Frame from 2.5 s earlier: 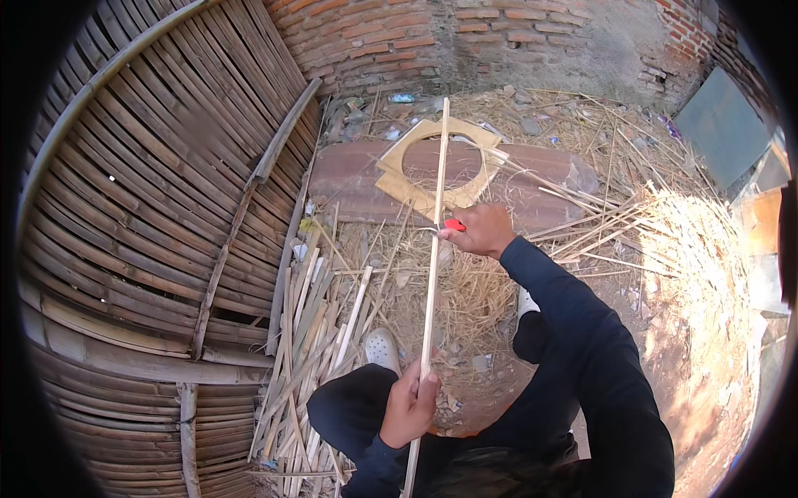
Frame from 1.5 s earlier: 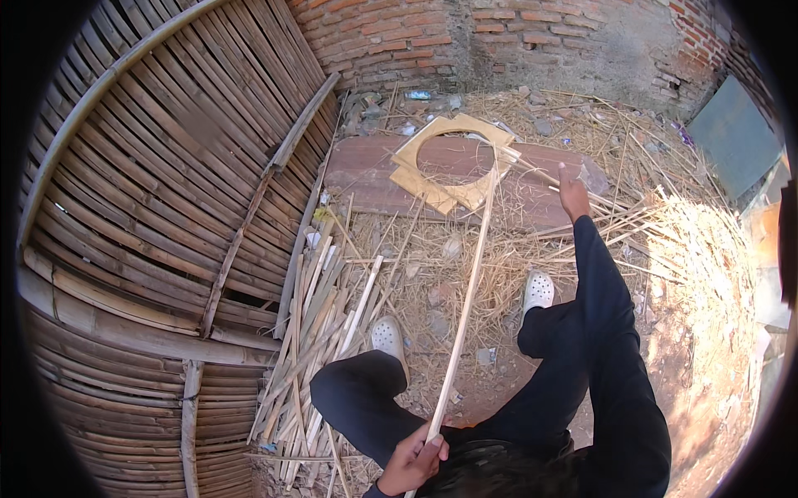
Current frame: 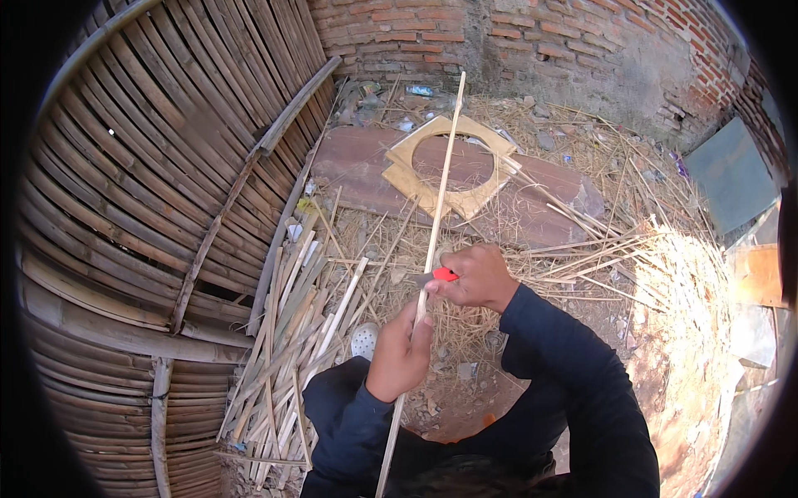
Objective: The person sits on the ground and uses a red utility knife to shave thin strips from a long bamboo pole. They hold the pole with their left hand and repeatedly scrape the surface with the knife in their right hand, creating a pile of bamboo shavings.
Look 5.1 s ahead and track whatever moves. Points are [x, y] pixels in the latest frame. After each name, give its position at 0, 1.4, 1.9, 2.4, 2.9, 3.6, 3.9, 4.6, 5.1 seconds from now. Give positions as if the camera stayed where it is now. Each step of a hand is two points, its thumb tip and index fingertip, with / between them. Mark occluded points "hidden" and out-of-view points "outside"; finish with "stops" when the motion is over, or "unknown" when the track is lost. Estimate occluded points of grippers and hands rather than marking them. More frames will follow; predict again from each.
long pale bamboo strip: [425, 284] [421, 287] [428, 287] [442, 298] [444, 302] [469, 340] [435, 360] [432, 286] [427, 291]
red utility knife: [443, 275] [436, 300] [444, 291] [478, 233] [482, 219] [516, 206] [503, 222] [456, 281] [457, 249]
left hand: [430, 323]/[435, 302] [425, 341]/[429, 319] [427, 347]/[430, 324] [433, 361]/[440, 338] [432, 383]/[435, 360] [434, 457]/[442, 441] [415, 470]/[425, 460] [438, 310]/[447, 292] [425, 324]/[427, 296]
right hand: [427, 285]/[455, 273] [426, 307]/[453, 290] [428, 303]/[455, 285] [457, 240]/[482, 241] [465, 227]/[489, 225] [503, 209]/[522, 209] [563, 189]/[565, 212] [439, 293]/[469, 280] [432, 270]/[463, 266]

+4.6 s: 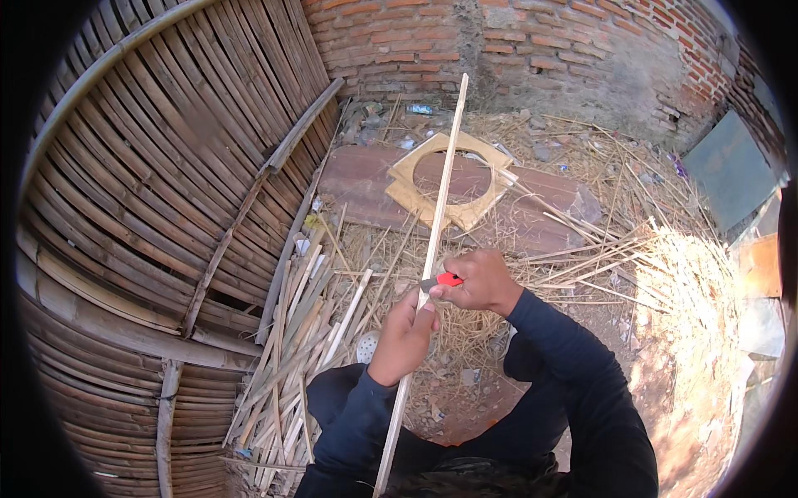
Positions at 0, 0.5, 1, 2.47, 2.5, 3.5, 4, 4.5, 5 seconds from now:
long pale bamboo strip: [424, 284] [420, 288] [416, 284] [489, 338] [476, 335] [415, 279] [437, 290] [483, 321] [424, 294]
red utility knife: [448, 280] [449, 252] [431, 290] hidden hidden [438, 277] [465, 224] [464, 248] [463, 278]
left hand: [430, 305]/[439, 290] [419, 318]/[420, 293] [413, 324]/[414, 297] [438, 449]/[445, 439] [435, 443]/[442, 429] [429, 320]/[427, 316] [443, 353]/[439, 345] [459, 439]/[456, 432] [445, 339]/[435, 328]
right hand: [431, 290]/[460, 279] [426, 271]/[456, 268] [413, 302]/[440, 290] [558, 180]/[560, 205] [559, 182]/[560, 207] [420, 293]/[451, 276] [446, 230]/[473, 233] [524, 178]/[534, 202] [445, 288]/[473, 282]

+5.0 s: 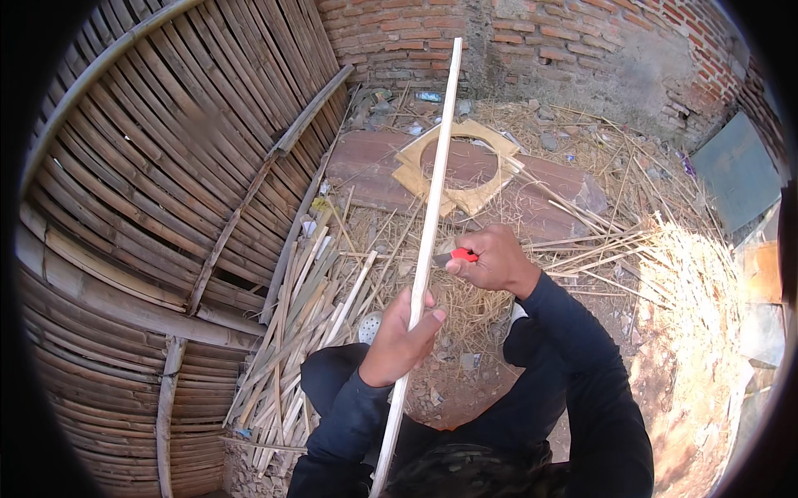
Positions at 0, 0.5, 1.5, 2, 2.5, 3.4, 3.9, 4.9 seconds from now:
long pale bamboo strip: [423, 268] [428, 250] [431, 265] [480, 300] [419, 263] [484, 304] [422, 285] [444, 297]
red utility knife: [463, 255] [446, 258] [463, 216] [523, 175] [444, 264] [444, 300] [444, 319] [486, 206]
left hand: [442, 314]/[432, 303] [445, 311]/[432, 297] [448, 331]/[438, 315] [459, 402]/[454, 389] [436, 351]/[426, 338] [462, 427]/[455, 415] [436, 365]/[425, 355] [448, 402]/[438, 383]
right hand: [444, 263]/[473, 260] [426, 271]/[458, 258] [443, 231]/[473, 222] [514, 171]/[529, 194] [423, 297]/[458, 275] [524, 151]/[535, 178] [432, 326]/[466, 305] [471, 207]/[493, 212]

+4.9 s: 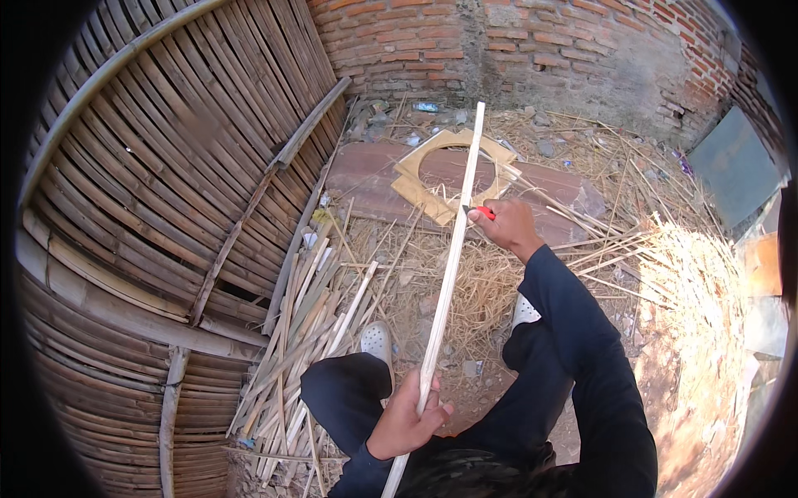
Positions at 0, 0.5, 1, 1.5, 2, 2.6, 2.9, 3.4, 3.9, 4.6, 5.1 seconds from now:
long pale bamboo strip: [444, 303] [443, 308] [415, 286] [416, 291] [434, 292] [445, 298] [501, 324] [415, 305] [424, 303] [456, 310] [458, 315]
red utility knife: [484, 213] [497, 214] [438, 299] [435, 289] [466, 234] [483, 210] [468, 252] [437, 331] [452, 265] [500, 192] [477, 241]
left hand: [450, 406]/[439, 387] [444, 409]/[434, 397] [423, 362]/[417, 359] [427, 373]/[416, 369] [436, 395]/[423, 387] [446, 420]/[432, 411] [461, 456]/[450, 446] [424, 385]/[417, 376] [434, 398]/[425, 385] [448, 430]/[439, 416] [442, 442]/[433, 429]
right hand: [469, 214]/[491, 218] [480, 216]/[503, 229] [421, 330]/[449, 303] [421, 304]/[453, 284] [442, 256]/[470, 253] [465, 219]/[486, 227] [546, 164]/[549, 191] [422, 343]/[447, 322] [429, 284]/[460, 279] [484, 190]/[504, 200] [547, 191]/[557, 214]

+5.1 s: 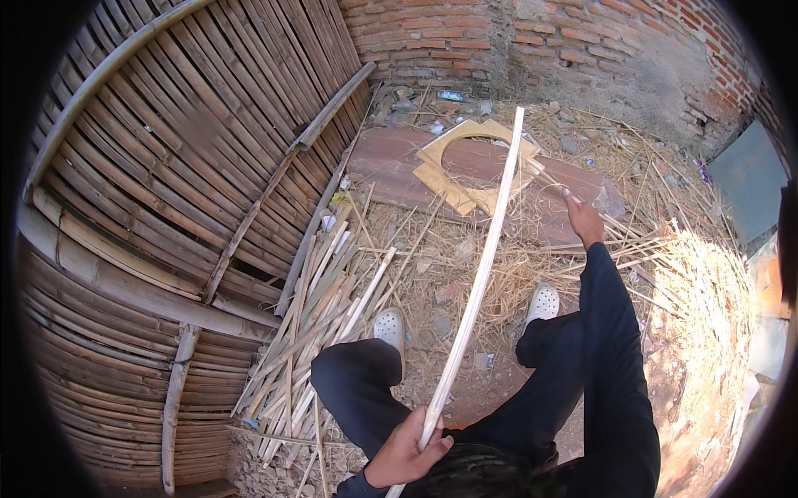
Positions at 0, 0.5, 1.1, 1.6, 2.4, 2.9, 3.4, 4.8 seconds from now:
long pale bamboo strip: [473, 305] [436, 285] [436, 283] [436, 286] [463, 315] [422, 277] [442, 280] [422, 282]
red utility knife: [494, 232] [457, 296] [464, 246] [458, 277] [451, 270] [447, 265] [473, 203] [442, 309]
left hand: [449, 434]/[441, 420] [433, 356]/[437, 346] [435, 359]/[439, 351] [431, 359]/[436, 353] [442, 407]/[449, 406] [413, 350]/[424, 349] [429, 361]/[436, 362] [420, 352]/[425, 353]
right hand: [565, 186]/[573, 210] [439, 320]/[466, 297] [448, 253]/[478, 247] [435, 299]/[462, 277] [526, 179]/[538, 205] [422, 294]/[455, 281] [446, 223]/[476, 226] [428, 329]/[459, 301]

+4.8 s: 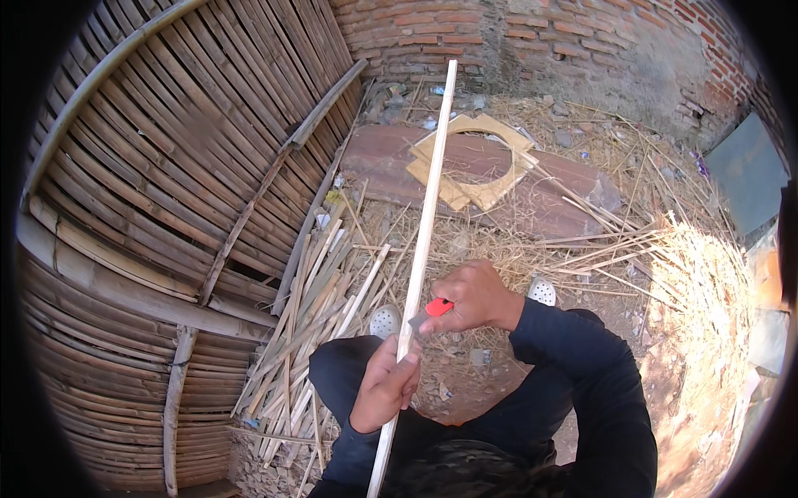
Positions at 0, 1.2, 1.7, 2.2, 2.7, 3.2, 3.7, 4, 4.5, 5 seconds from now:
long pale bamboo strip: [416, 280] [416, 278] [417, 288] [419, 290] [461, 302] [416, 278] [414, 280] [428, 283] [456, 307] [417, 279]
red utility knife: [438, 308] [440, 277] [436, 292] [458, 218] [515, 176] [438, 280] [430, 286] [459, 218] [506, 194] [438, 288]
left hand: [414, 350]/[420, 352] [418, 349]/[423, 346] [413, 360]/[415, 356] [417, 371]/[419, 366] [441, 392]/[444, 382] [412, 354]/[416, 346] [411, 362]/[412, 354] [420, 368]/[419, 361] [437, 397]/[437, 385] [414, 356]/[409, 333]
right hand: [423, 328]/[455, 299] [424, 297]/[456, 267] [417, 321]/[449, 293] [441, 221]/[469, 221] [495, 173]/[513, 199] [418, 302]/[456, 280] [414, 294]/[448, 278] [437, 230]/[465, 224] [488, 191]/[511, 213] [423, 315]/[455, 281]

